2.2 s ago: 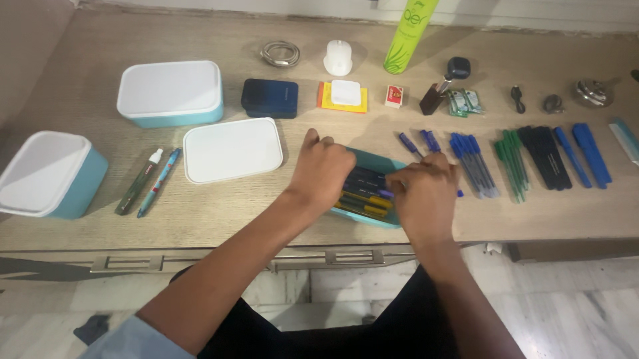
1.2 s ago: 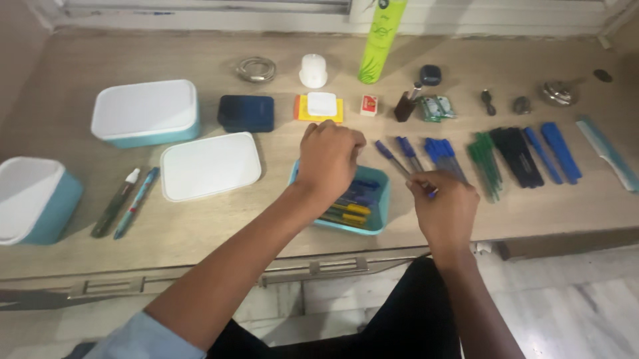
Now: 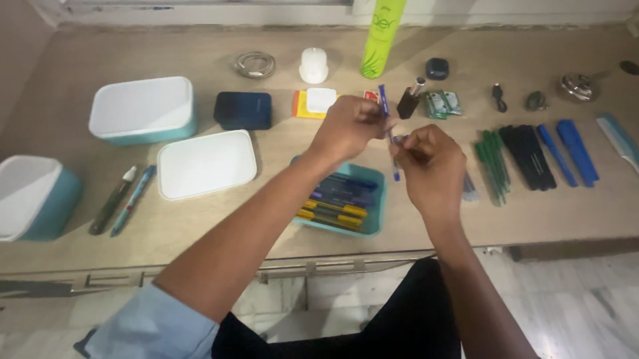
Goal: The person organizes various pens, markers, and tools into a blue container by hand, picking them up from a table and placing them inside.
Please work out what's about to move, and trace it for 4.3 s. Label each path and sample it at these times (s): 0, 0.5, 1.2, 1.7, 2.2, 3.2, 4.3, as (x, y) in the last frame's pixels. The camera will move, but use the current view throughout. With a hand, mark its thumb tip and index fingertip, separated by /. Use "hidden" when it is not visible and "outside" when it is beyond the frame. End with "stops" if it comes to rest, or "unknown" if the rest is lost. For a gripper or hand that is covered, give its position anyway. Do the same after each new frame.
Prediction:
purple-capped ballpoint pen: (389, 133) (347, 128) (327, 172) (321, 180) (322, 183) hidden hidden
purple-capped ballpoint pen: (409, 160) (409, 160) (409, 160) (409, 160) (409, 160) (399, 160) (343, 157)
left hand: (390, 124)/(389, 124) (349, 141)/(350, 140) (311, 166)/(307, 157) (294, 178)/(307, 173) (297, 175)/(309, 173) (379, 135)/(383, 130) (336, 165)/(338, 157)
right hand: (394, 147)/(408, 147) (355, 139)/(360, 108) (351, 179)/(346, 168) (352, 188)/(342, 183) (351, 187)/(345, 184) (409, 168)/(405, 159) (345, 151)/(348, 131)

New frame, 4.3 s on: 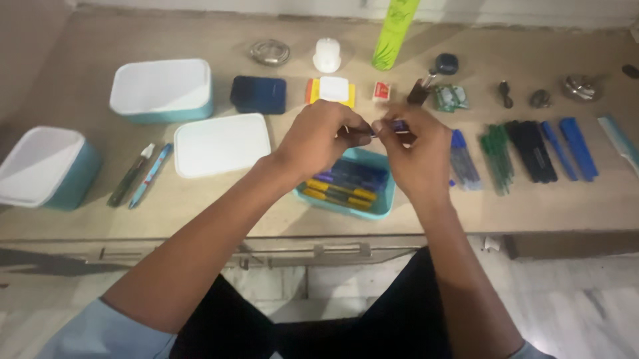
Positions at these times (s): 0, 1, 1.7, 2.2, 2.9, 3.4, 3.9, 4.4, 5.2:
purple-capped ballpoint pen: (374, 131) (350, 168) hidden hidden hidden hidden hidden hidden hidden
purple-capped ballpoint pen: (442, 146) (442, 146) (436, 134) (432, 136) (441, 114) (375, 162) (384, 144) (329, 154) (357, 158)
left hand: (367, 139)/(369, 131) (327, 156)/(334, 162) (387, 134)/(397, 134) (403, 132)/(413, 126) (406, 129)/(406, 122) (346, 159)/(349, 151) (355, 165)/(356, 160) (317, 142)/(323, 138) (344, 142)/(351, 139)
right hand: (377, 124)/(382, 104) (378, 174)/(377, 170) (431, 148)/(428, 132) (437, 146)/(433, 128) (455, 111)/(476, 82) (390, 173)/(395, 163) (391, 136)/(400, 132) (347, 163)/(339, 152) (371, 171)/(370, 160)

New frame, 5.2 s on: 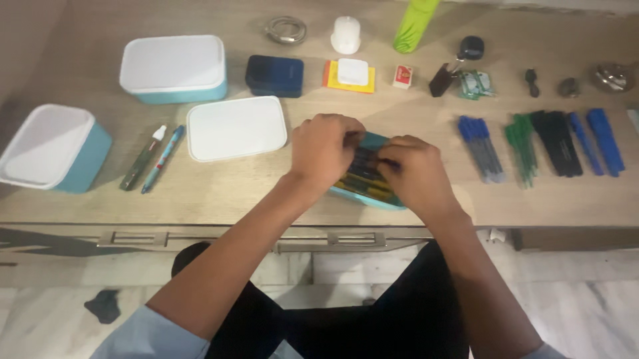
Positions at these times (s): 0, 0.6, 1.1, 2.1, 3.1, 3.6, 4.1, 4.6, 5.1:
clear pen with blue cap: (472, 150) (472, 150) (475, 153) (464, 143) (386, 134) (374, 152) (381, 169) (381, 170) hidden
left hand: (355, 137)/(362, 133) (450, 131)/(455, 128) (456, 129)/(463, 125) (433, 107)/(434, 109) (385, 125)/(392, 125) (369, 156)/(373, 148) (354, 163)/(368, 158) (356, 160)/(364, 162) (394, 121)/(403, 127)
right hand: (381, 167)/(380, 156) (491, 182)/(496, 177) (491, 185)/(493, 181) (493, 169)/(516, 163) (368, 173)/(372, 164) (411, 159)/(417, 131) (399, 178)/(401, 169) (402, 178)/(398, 180) (454, 174)/(456, 167)

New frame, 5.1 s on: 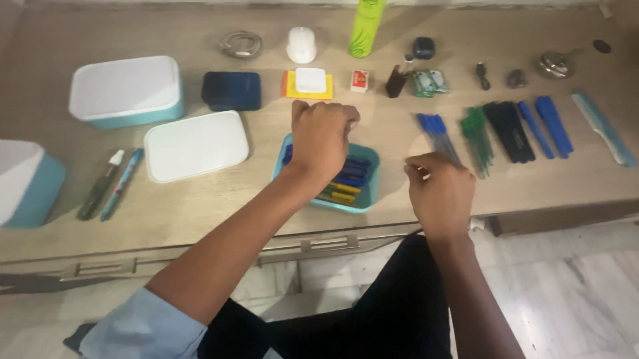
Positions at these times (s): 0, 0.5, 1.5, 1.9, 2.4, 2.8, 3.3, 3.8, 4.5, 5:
clear pen with blue cap: (435, 142) (435, 142) (430, 143) (433, 143) (367, 147) (314, 168) (317, 176) (319, 178) hidden hidden
left hand: (344, 124)/(353, 129) (396, 136)/(412, 123) (408, 117)/(417, 112) (417, 117)/(416, 109) (338, 124)/(333, 115) (279, 161)/(280, 151) (282, 169)/(294, 164) (286, 165)/(293, 165) (347, 148)/(349, 148) (420, 125)/(426, 116)
right hand: (407, 169)/(409, 163) (451, 172)/(447, 164) (454, 171)/(453, 164) (447, 173)/(450, 164) (398, 170)/(407, 162) (354, 178)/(348, 162) (355, 184)/(346, 181) (358, 182)/(349, 182) (396, 166)/(401, 159) (454, 170)/(452, 164)

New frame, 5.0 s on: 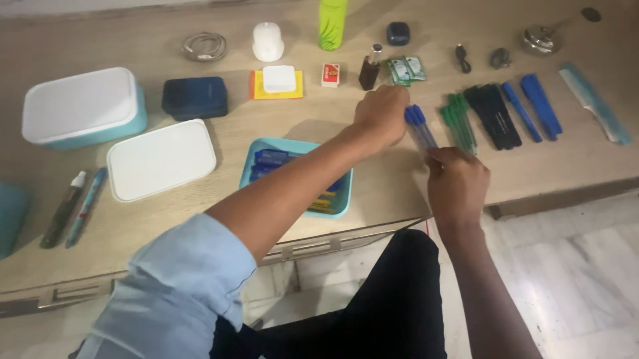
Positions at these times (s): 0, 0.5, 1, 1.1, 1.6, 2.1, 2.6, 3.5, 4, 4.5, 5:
clear pen with blue cap: (420, 132) (416, 130) (405, 133) (405, 127) (388, 92) (325, 137) (293, 185) (300, 177) hidden hidden hidden
left hand: (398, 114)/(403, 104) (401, 116)/(408, 96) (402, 110)/(398, 88) (403, 111)/(393, 89) (394, 98)/(389, 92) (309, 148)/(317, 140) (271, 180)/(287, 174) (276, 167)/(284, 171) (311, 154)/(316, 155) (401, 119)/(406, 103) (412, 114)/(421, 95)
right hand: (433, 160)/(430, 154) (432, 153)/(425, 152) (420, 152)/(416, 151) (418, 149)/(416, 144) (388, 130)/(411, 93) (327, 139)/(327, 126) (305, 190)/(306, 181) (316, 185)/(313, 189) (339, 159)/(339, 155) (442, 149)/(439, 145) (442, 151)/(439, 149)

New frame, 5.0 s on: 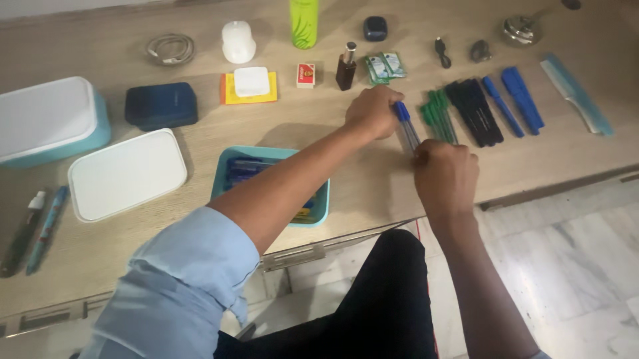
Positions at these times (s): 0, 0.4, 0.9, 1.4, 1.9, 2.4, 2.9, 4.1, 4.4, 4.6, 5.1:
clear pen with blue cap: (407, 130) (408, 116) (371, 100) (265, 189) (265, 201) (267, 197) hidden hidden hidden hidden hidden
clear pen with blue cap: (412, 128) (412, 128) (412, 128) (412, 128) (412, 128) (412, 128) (412, 128) (409, 129) (394, 115) (340, 133) (261, 192)
left hand: (391, 115)/(400, 96) (407, 92)/(403, 73) (379, 106)/(383, 100) (271, 190)/(280, 174) (253, 189)/(264, 188) (255, 185)/(260, 186) (312, 160)/(318, 161) (395, 105)/(405, 93) (369, 74)/(375, 70) (305, 100)/(308, 96) (219, 183)/(224, 173)
right hand: (420, 154)/(418, 152) (423, 146)/(426, 138) (368, 142)/(398, 111) (290, 184)/(287, 172) (291, 200)/(290, 198) (295, 199)/(291, 195) (335, 168)/(335, 162) (429, 153)/(422, 153) (414, 144)/(419, 146) (378, 157)/(380, 153) (302, 204)/(298, 200)

